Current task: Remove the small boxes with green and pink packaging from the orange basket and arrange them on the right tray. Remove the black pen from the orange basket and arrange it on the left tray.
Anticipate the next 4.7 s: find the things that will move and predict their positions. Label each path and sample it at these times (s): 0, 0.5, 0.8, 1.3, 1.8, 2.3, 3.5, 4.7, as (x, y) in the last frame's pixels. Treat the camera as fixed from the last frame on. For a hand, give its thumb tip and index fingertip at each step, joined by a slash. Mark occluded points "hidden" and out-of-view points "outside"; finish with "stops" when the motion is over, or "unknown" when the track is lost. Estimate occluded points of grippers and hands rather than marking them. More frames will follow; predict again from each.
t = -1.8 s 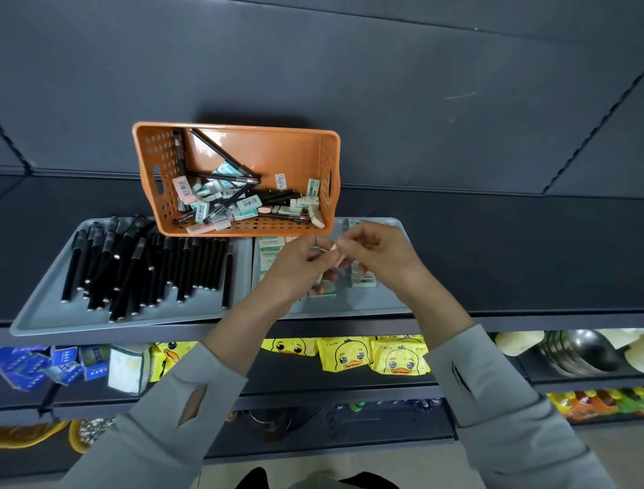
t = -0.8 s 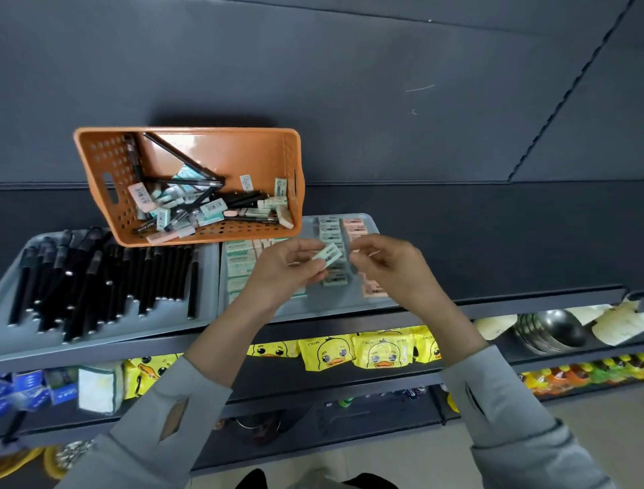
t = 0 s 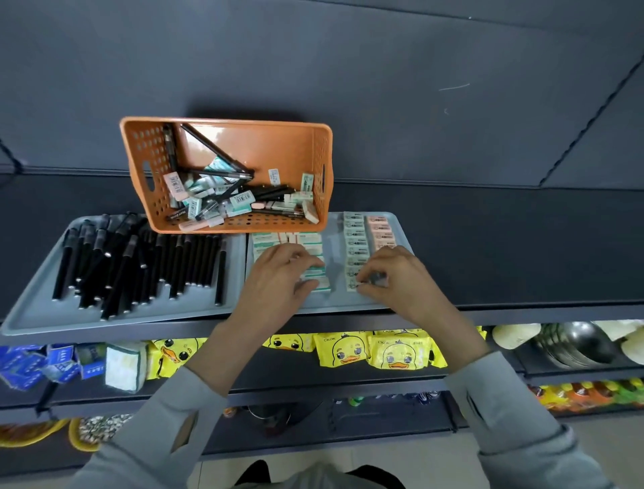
bunch of black pens: (213, 147) (213, 147) (213, 147) (210, 147) (246, 156) (246, 165) (256, 196) (147, 247)
bunch of black pens: (170, 148) (170, 148) (170, 148) (170, 148) (178, 143) hidden hidden (55, 235)
left hand: (312, 282)/(317, 262) (216, 223)/(206, 190) (220, 209)/(202, 181) (189, 198)/(185, 183) (196, 185)/(201, 167) (212, 189)/(208, 154) (234, 211)/(235, 172) (66, 264)/(59, 256)
right hand: (360, 287)/(361, 282) (289, 205)/(277, 180) (243, 193)/(234, 166) (230, 160)/(231, 152) (281, 171)/(267, 149) (251, 180)/(255, 170) (282, 204)/(268, 188) (144, 252)/(169, 252)

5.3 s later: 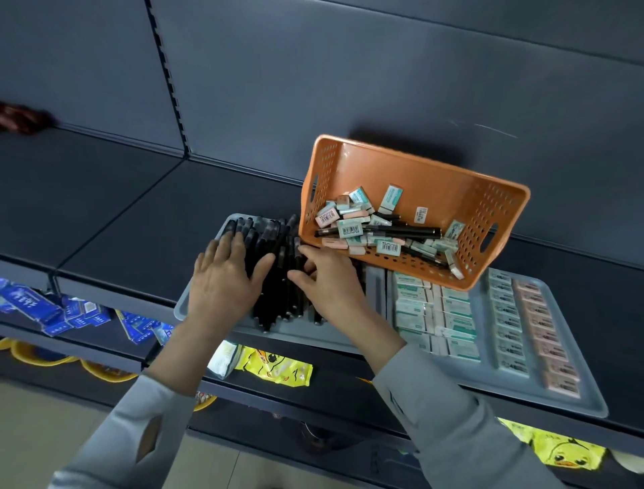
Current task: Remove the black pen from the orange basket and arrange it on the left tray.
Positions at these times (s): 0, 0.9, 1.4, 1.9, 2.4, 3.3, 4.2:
bunch of black pens: (298, 270) (300, 285) hidden hidden hidden hidden hidden
large bunch of black pens: (401, 232) (401, 232) (401, 232) (401, 232) (404, 226) (447, 197) (464, 204)
left hand: (271, 254)/(236, 238) (284, 279)/(280, 266) (305, 280)/(291, 248) (362, 233)/(369, 210) (359, 225)/(360, 212) (388, 200)/(385, 188) (408, 227)/(417, 212)
right hand: (287, 270)/(296, 244) (326, 270)/(310, 254) (322, 278)/(320, 261) (416, 237)/(416, 223) (411, 238)/(416, 238) (443, 215)/(453, 216) (462, 223)/(466, 229)

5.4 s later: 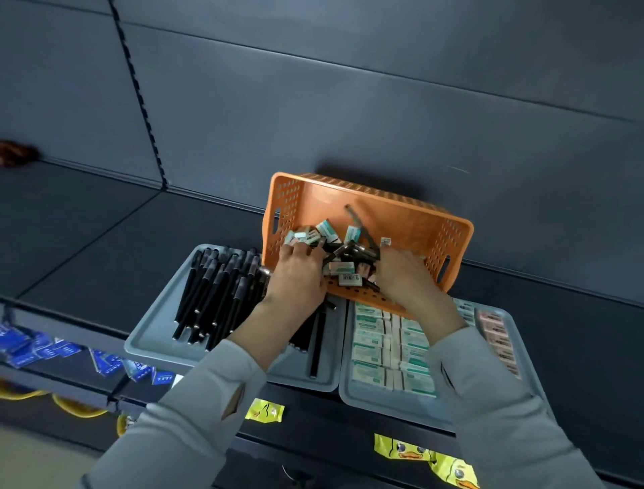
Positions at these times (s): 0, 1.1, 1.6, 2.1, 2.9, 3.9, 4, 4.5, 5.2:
large bunch of black pens: (360, 240) (346, 235) (327, 250) (334, 244) (328, 243) (326, 254) (324, 254) (320, 251) (334, 259)
left hand: (321, 273)/(318, 246) (303, 292)/(295, 270) (282, 286)/(301, 265) (332, 238)/(331, 243) (331, 237)/(336, 240) (348, 251)/(343, 267) (347, 252)/(345, 264) (342, 247)/(348, 244) (350, 256)/(356, 251)
right hand: (377, 262)/(377, 266) (372, 254)/(370, 230) (371, 259)/(363, 233) (350, 249)/(344, 262) (346, 249)/(339, 258) (331, 271)/(325, 293) (327, 273)/(323, 295) (338, 286)/(343, 232) (364, 216)/(330, 179)

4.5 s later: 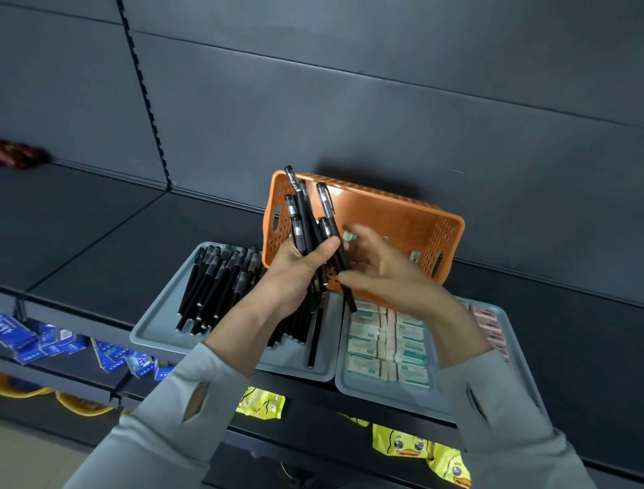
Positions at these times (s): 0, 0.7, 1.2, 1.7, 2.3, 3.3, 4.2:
large bunch of black pens: (316, 242) (328, 250) (322, 233) (312, 262) (295, 264) (170, 260) (186, 259)
single black pen: hidden hidden hidden (305, 227) (322, 227) hidden hidden
left hand: (338, 242)/(344, 239) (346, 250)/(352, 246) (345, 226)/(351, 216) (332, 263)/(331, 258) (267, 216)/(309, 228) (189, 253)/(180, 241) (199, 301)/(190, 260)
right hand: (334, 278)/(340, 229) (359, 211)/(326, 177) (370, 219)/(339, 216) (310, 210)/(305, 203) (369, 203)/(369, 200) (272, 274)/(269, 269) (202, 236)/(204, 225)

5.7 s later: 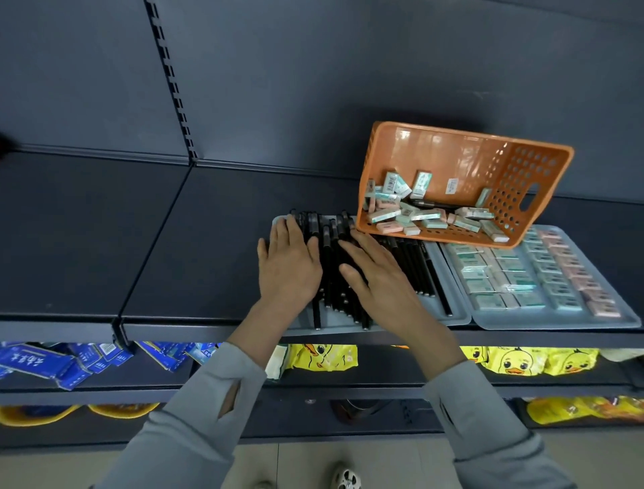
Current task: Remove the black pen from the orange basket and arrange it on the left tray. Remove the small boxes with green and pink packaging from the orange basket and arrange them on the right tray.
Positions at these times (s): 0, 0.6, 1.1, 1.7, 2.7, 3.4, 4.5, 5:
large bunch of black pens: (305, 252) (300, 272) stops
handful of green and pink eraser boxes: (390, 219) (390, 219) (390, 219) (390, 219) hidden hidden (415, 193) (407, 194)
left hand: (309, 237)/(285, 214) (312, 221)/(310, 211) (345, 211)/(344, 205) (352, 258)/(352, 237) (420, 225)/(409, 189) (412, 194)/(405, 186) (417, 172)/(432, 174) (418, 163)/(417, 174)
right hand: (345, 266)/(344, 239) (318, 307)/(323, 256) (332, 314)/(344, 256) (359, 277)/(358, 246) (424, 223)/(417, 202) (438, 210)/(435, 209) (450, 165)/(438, 166) (444, 216)/(437, 201)

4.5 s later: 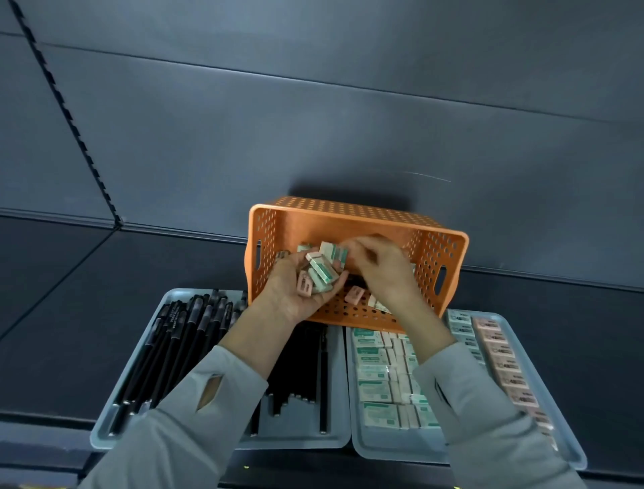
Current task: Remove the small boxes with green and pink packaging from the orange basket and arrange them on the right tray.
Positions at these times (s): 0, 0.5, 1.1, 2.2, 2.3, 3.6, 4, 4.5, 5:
handful of green and pink eraser boxes: (319, 272) (309, 273) (317, 286) (335, 332) (333, 350) (326, 375) (329, 356) (369, 352) (350, 357)
green and white eraser box: hidden hidden (364, 285) (453, 352) (430, 381) (400, 394) (384, 414) (383, 420) (383, 420)
green and white eraser box: hidden hidden hidden hidden hidden hidden (338, 342) (381, 336) (446, 418)
left hand: (316, 251)/(335, 253) (314, 242)/(320, 253) (315, 245)/(334, 260) (354, 304)/(350, 295) (349, 319)/(345, 307) (336, 352)/(335, 336) (333, 346)/(339, 325) (381, 349)/(368, 316) (358, 356)/(351, 321)
right hand: (348, 246)/(340, 246) (356, 298)/(353, 280) (346, 271)/(353, 240) (447, 347)/(440, 328) (427, 371)/(423, 353) (392, 374)/(384, 375) (380, 416)/(369, 403) (391, 357)/(391, 330) (446, 429)/(445, 418)

